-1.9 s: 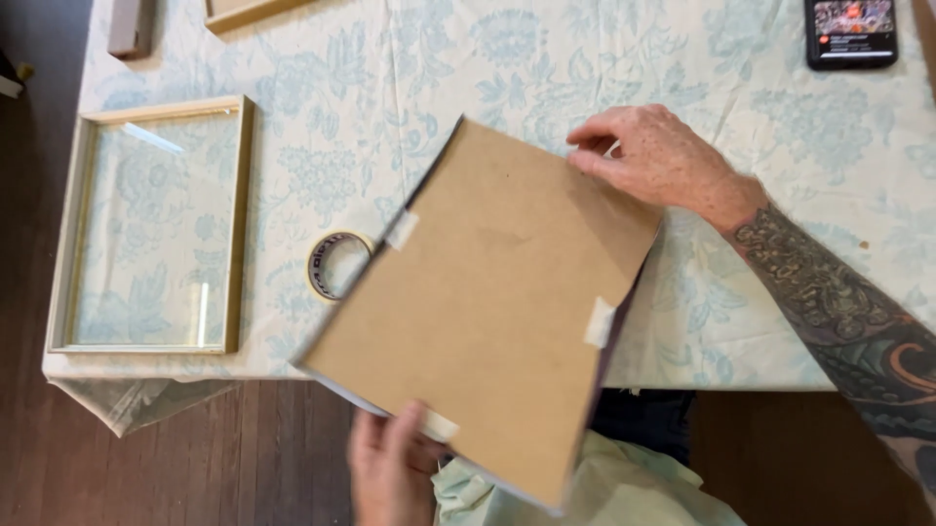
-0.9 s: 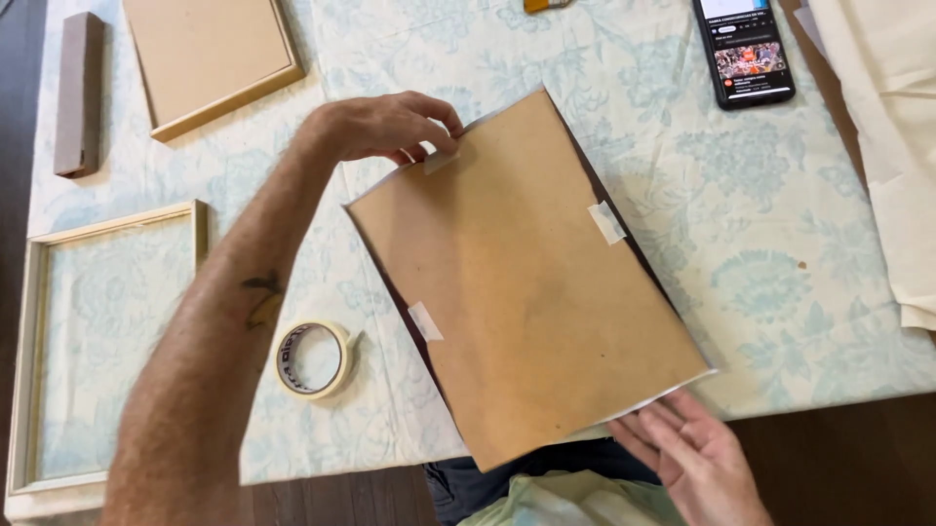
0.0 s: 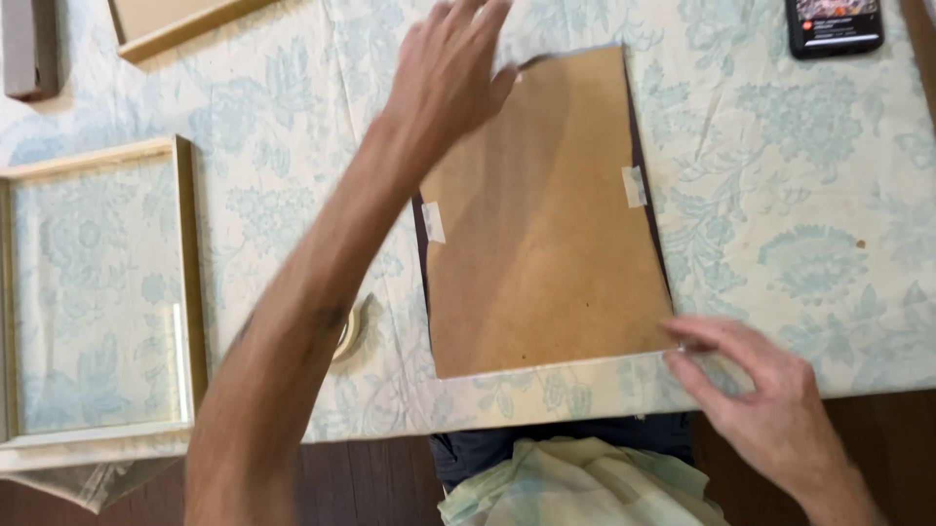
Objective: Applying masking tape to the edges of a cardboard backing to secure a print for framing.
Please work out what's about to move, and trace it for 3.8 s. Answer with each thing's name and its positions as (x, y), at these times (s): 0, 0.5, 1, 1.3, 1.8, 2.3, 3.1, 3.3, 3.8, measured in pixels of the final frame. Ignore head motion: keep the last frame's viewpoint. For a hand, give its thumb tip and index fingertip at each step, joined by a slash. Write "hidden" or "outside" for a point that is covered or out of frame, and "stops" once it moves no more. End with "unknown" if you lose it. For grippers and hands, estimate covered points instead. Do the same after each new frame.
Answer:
roll of masking tape: (347, 332) (347, 332) (347, 332) (347, 332) (347, 332) (342, 336) (375, 363) (374, 352) (400, 353)
short strip of masking tape: hidden hidden hidden hidden hidden hidden (436, 357) (449, 348) (467, 345)
left hand: (512, 67)/(499, 14) (491, 354)/(470, 300) (499, 290)/(480, 226) (501, 112)/(484, 84) (387, 225)/(361, 172) (376, 380)/(364, 355) (416, 389)/(422, 337) (423, 372)/(436, 345) (451, 364)/(451, 355)
right hand: (678, 373)/(668, 332) (607, 304)/(603, 239) (578, 230)/(575, 164) (530, 102)/(498, 68) (535, 171)/(516, 150) (404, 390)/(392, 327) (457, 350)/(458, 344) (476, 345)/(475, 330) (457, 360)/(454, 343)

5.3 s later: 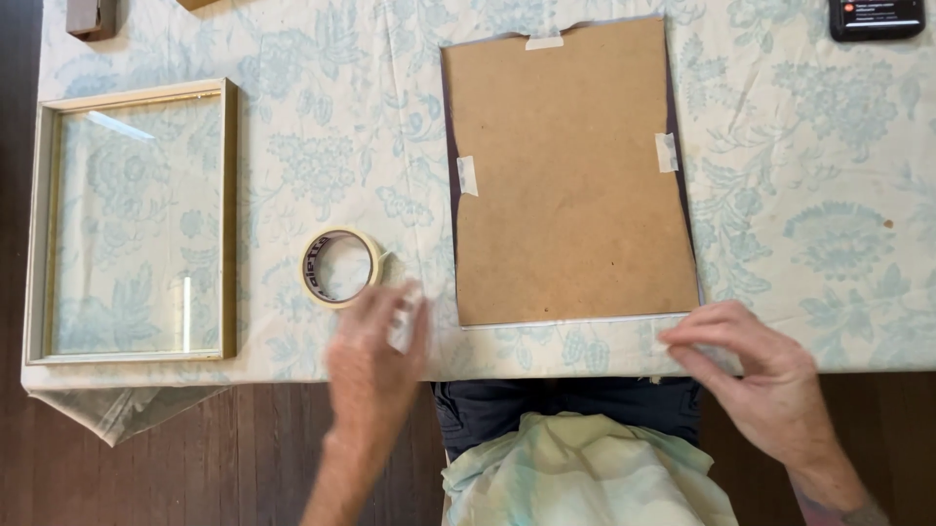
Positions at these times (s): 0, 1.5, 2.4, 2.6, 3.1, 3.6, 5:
short strip of masking tape: (664, 338) hidden hidden hidden hidden hidden (761, 220)
left hand: (426, 306)/(416, 287) (490, 324)/(489, 280) (483, 331)/(484, 261) (484, 332)/(484, 260) (471, 321)/(455, 308) (475, 320)/(457, 307) (473, 328)/(465, 313)
right hand: (670, 357)/(662, 342) (645, 302)/(761, 210) (649, 304)/(737, 204) (653, 303)/(739, 205) (673, 317)/(766, 201) (685, 313)/(771, 214) (719, 323)/(799, 212)

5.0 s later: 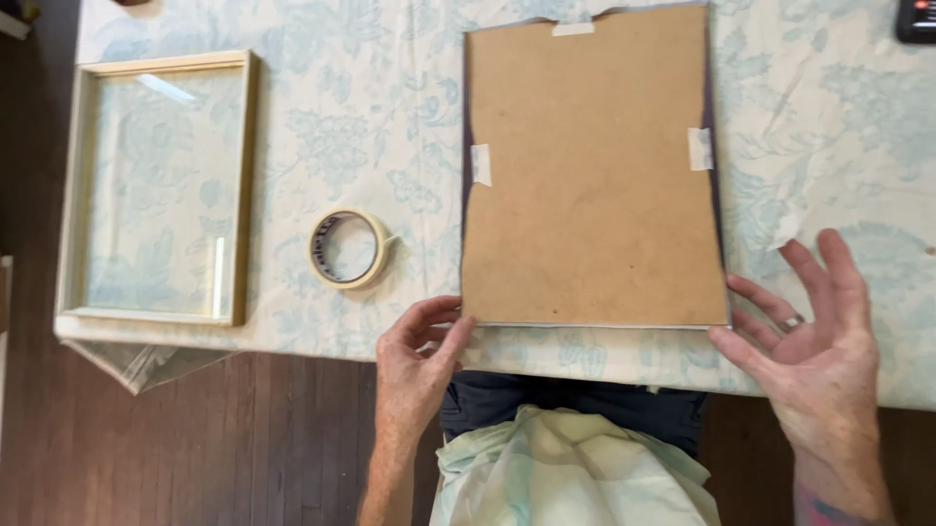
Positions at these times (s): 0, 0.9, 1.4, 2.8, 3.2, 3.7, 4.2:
short strip of masking tape: (782, 237) (784, 301) (694, 351) (606, 391) (606, 364) (610, 342) (732, 278)
left hand: (470, 321)/(464, 305) (468, 316)/(441, 274) (486, 325)/(446, 282) (591, 389)/(592, 384) (563, 369)/(565, 346) (532, 344)/(534, 306) (474, 337)/(453, 290)
right hand: (724, 341)/(826, 232) (737, 350)/(856, 262) (681, 374)/(715, 333) (610, 402)/(610, 377) (624, 367)/(626, 361) (621, 381)/(628, 350) (669, 359)/(744, 285)

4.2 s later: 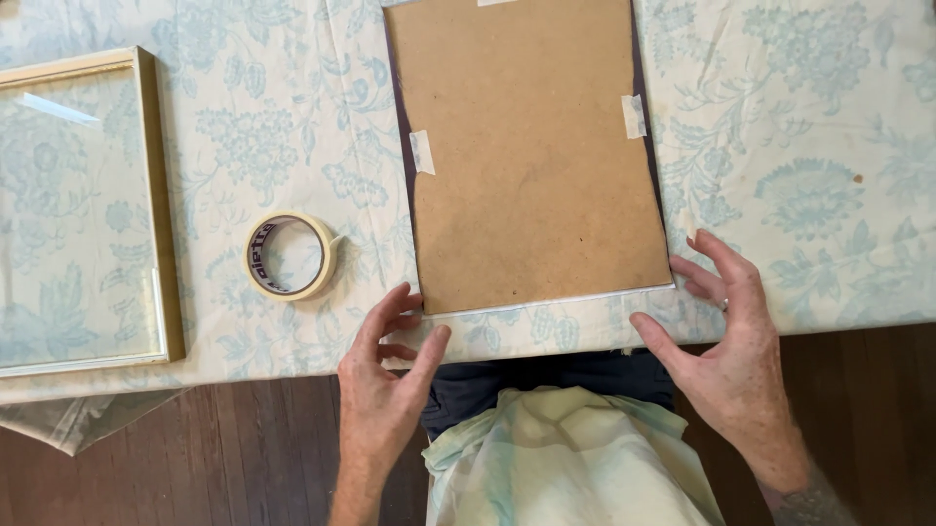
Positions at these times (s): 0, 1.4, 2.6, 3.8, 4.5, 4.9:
short strip of masking tape: (687, 231) (549, 319) (544, 314) stops
left hand: (442, 330)/(412, 285) (434, 311)/(419, 298) (433, 310)/(419, 297) (432, 309)/(416, 294) (423, 300)/(397, 271) (424, 295)/(406, 267)
right hand: (638, 320)/(699, 236) (602, 353)/(562, 324) (603, 345)/(559, 316) (581, 340)/(556, 315) stops

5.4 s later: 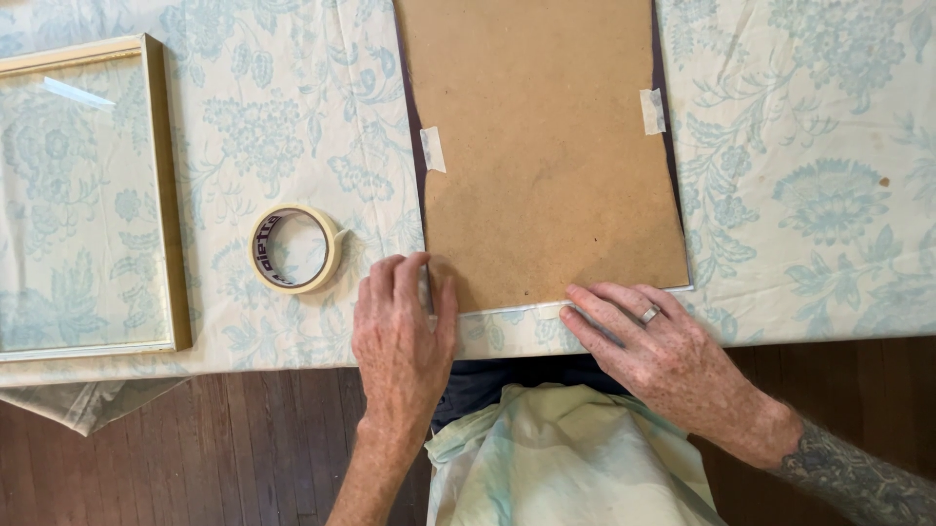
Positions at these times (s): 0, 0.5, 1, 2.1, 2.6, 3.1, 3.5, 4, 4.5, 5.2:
left hand: (445, 278)/(426, 261) (535, 360)/(528, 303) (555, 357)/(536, 308) (576, 369)/(550, 305) (573, 365)/(550, 307) (571, 366)/(548, 306) (575, 359)/(556, 310) (557, 324)/(543, 313) (543, 311)/(546, 299) (553, 308)/(552, 301)
right hand: (592, 337)/(568, 314) (591, 338)/(569, 313) (592, 336)/(569, 311) (584, 314)/(564, 301) (579, 311)/(571, 301) (585, 312)/(571, 303) (588, 309)/(573, 301) (578, 315)/(578, 305) (569, 310)/(568, 290) (573, 302)/(577, 298)

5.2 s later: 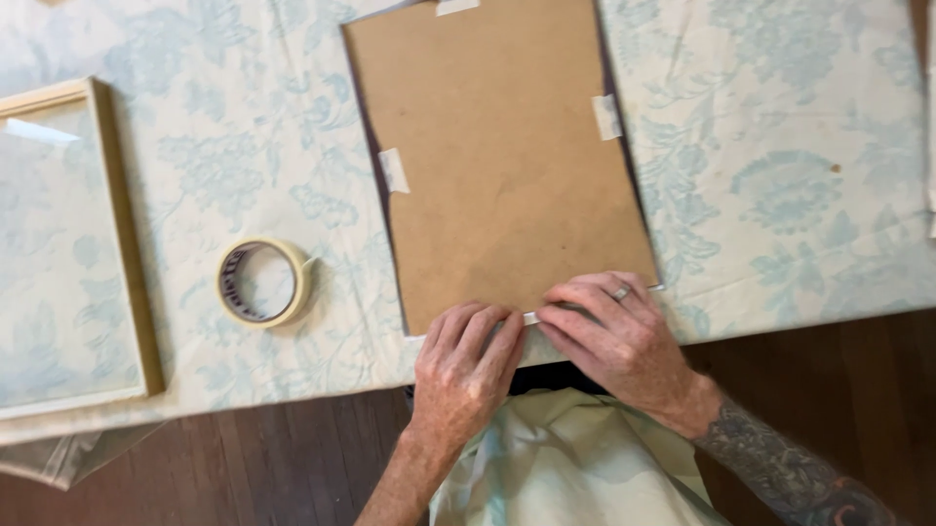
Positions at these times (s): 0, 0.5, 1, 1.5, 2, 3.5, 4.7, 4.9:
left hand: (521, 326)/(519, 318) (491, 327)/(508, 322) (495, 326)/(507, 323) (512, 324)/(517, 317) stops
right hand: (540, 317)/(544, 313) (537, 318)/(538, 313) (536, 320)/(531, 296) (531, 316)/(527, 312) (531, 311)/(531, 302) (528, 313)/(541, 302) stops

